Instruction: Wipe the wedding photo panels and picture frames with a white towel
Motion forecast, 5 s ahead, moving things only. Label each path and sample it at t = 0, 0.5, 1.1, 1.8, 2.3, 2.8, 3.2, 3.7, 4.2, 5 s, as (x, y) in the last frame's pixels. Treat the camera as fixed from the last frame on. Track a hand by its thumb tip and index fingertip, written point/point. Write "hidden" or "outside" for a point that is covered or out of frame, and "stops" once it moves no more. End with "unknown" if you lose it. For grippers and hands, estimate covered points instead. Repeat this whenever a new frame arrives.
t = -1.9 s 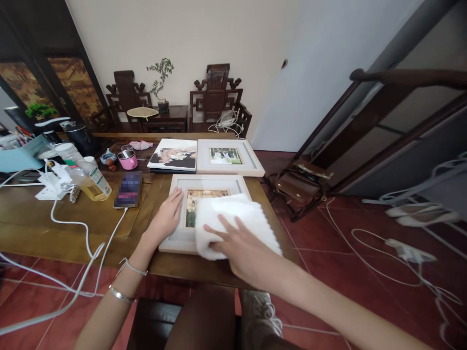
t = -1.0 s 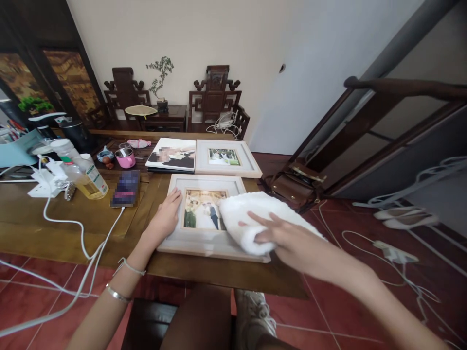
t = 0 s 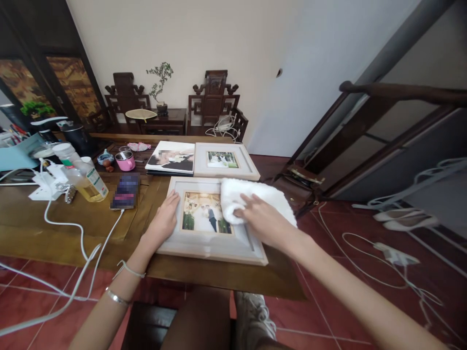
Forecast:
white towel: (254, 202) (244, 193) (253, 246) (242, 231) (231, 189) (232, 246) (225, 192) (222, 251) (218, 186) (264, 235)
left hand: (171, 211)/(182, 197) (170, 214)/(184, 199) (171, 213)/(183, 198) (172, 212)/(185, 198) (171, 214)/(185, 200) (171, 213)/(184, 199) (172, 214)/(186, 201) (173, 212)/(186, 200) (181, 206)/(186, 193) (175, 211)/(184, 198)
right hand: (256, 219)/(236, 217) (243, 210)/(224, 200) (261, 277)/(225, 263) (254, 259)/(218, 252) (227, 208)/(210, 197) (247, 279)/(208, 274) (220, 211)/(203, 201) (234, 272)/(199, 269) (211, 204)/(194, 195) (277, 271)/(238, 264)

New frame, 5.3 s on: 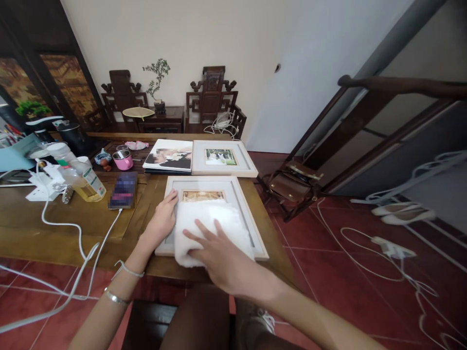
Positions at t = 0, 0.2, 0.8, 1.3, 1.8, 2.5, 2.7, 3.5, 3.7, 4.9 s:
white towel: (212, 232) (223, 236) (244, 188) (254, 239) (193, 180) (256, 227) (251, 234) (242, 248) (234, 214) (225, 179)
right hand: (215, 265)/(189, 259) (226, 266)/(199, 262) (248, 206)/(227, 200) (283, 265)/(247, 258) (197, 192)/(180, 189) (277, 252)/(235, 245) (273, 260)/(231, 248) (259, 279)/(219, 274) (238, 239)/(211, 226) (221, 196)/(204, 187)

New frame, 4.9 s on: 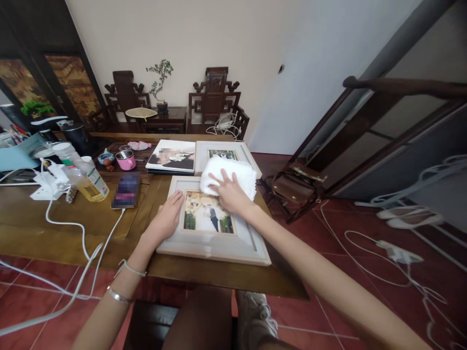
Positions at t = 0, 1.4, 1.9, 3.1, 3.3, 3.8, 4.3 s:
white towel: (228, 180) hidden (205, 203) (219, 239) (265, 244) (206, 171) (243, 181)
left hand: (178, 210)/(186, 196) (178, 209)/(187, 198) (173, 194)/(178, 185) (173, 212)/(186, 199) (171, 215)/(186, 199) (172, 212)/(187, 198) (172, 211)/(185, 198)

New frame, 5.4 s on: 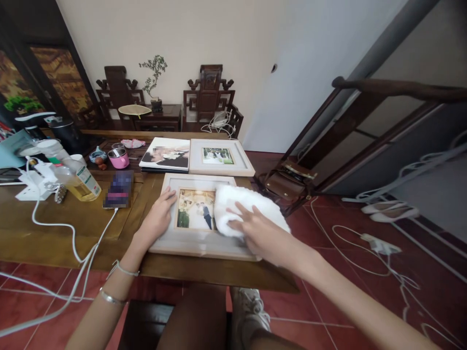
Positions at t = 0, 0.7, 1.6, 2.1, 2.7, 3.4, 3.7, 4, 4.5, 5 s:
white towel: (248, 213) (232, 180) (225, 177) (233, 245) (224, 199) (218, 179) (217, 226) (222, 203) (202, 202) (224, 231)
left hand: (166, 208)/(180, 196) (175, 204)/(180, 195) (167, 209)/(181, 195) (166, 209)/(180, 195) (175, 205)/(181, 195) (175, 205)/(181, 196) (173, 205)/(181, 195) (173, 205)/(181, 196) (171, 202)/(178, 189) (165, 208)/(179, 196)
right hand: (255, 234)/(225, 225) (229, 197)/(214, 188) (227, 195)/(208, 186) (255, 283)/(210, 273) (228, 220)/(202, 212) (212, 197)/(196, 189) (228, 252)/(193, 250) (226, 224)/(201, 218) (196, 225)/(178, 214) (228, 265)/(199, 254)

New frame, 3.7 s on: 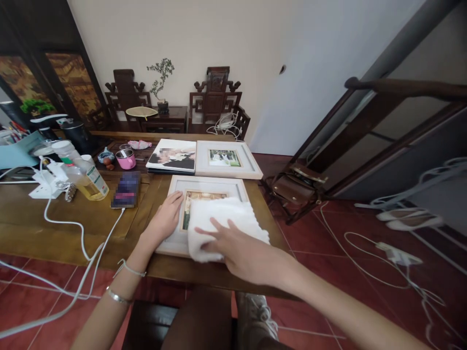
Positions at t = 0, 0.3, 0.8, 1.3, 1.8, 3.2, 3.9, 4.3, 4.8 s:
white towel: (225, 228) (229, 205) (208, 203) (232, 234) (218, 237) (241, 171) (256, 189) (257, 217) (249, 216)
left hand: (179, 206)/(187, 196) (179, 206)/(187, 197) (177, 203)/(184, 190) (171, 209)/(185, 197) stops
right hand: (235, 256)/(199, 252) (234, 227)/(208, 220) (202, 227)/(184, 215) (236, 269)/(206, 256) (216, 271)/(193, 262) (251, 198)/(227, 185) (259, 201)/(238, 201) (270, 238)/(236, 230) (257, 239)/(225, 230)

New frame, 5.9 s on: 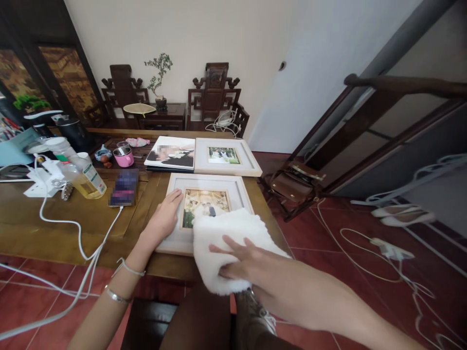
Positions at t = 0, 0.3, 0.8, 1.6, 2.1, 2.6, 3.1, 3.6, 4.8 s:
white towel: (233, 250) (226, 194) (219, 233) (201, 220) (252, 238) (194, 180) (237, 179) (263, 246) (249, 166)
left hand: (171, 210)/(185, 195) (172, 210)/(186, 196) (176, 207)/(186, 196) (169, 191)/(178, 184) (181, 204)/(188, 198) (172, 211)/(190, 202) (171, 209)/(187, 197) stops
right hand: (261, 279)/(213, 277) (225, 213)/(203, 202) (236, 258)/(199, 258) (195, 247)/(173, 239) (252, 271)/(220, 259) (203, 198)/(183, 192) (238, 191)/(219, 191) (283, 274)/(236, 267) (252, 187)/(230, 181)

